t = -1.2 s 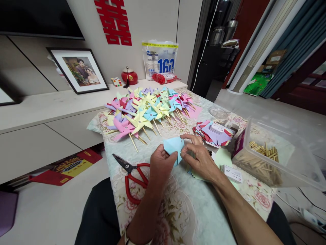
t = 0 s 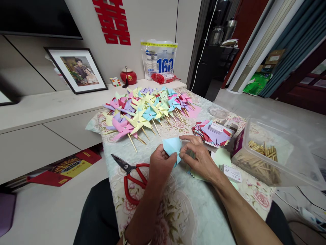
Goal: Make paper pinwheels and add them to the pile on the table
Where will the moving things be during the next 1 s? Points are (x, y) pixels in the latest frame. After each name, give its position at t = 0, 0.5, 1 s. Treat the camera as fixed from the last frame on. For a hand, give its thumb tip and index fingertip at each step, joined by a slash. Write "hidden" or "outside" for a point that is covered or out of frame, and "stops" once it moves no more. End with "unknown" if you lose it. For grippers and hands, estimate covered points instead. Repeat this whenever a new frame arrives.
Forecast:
light blue paper square: (173, 148) (181, 157) (183, 156)
left hand: (179, 153)/(175, 146) (184, 163)/(181, 150) (182, 164)/(183, 152)
right hand: (182, 153)/(182, 155) (188, 147)/(185, 130) (185, 162)/(182, 133)

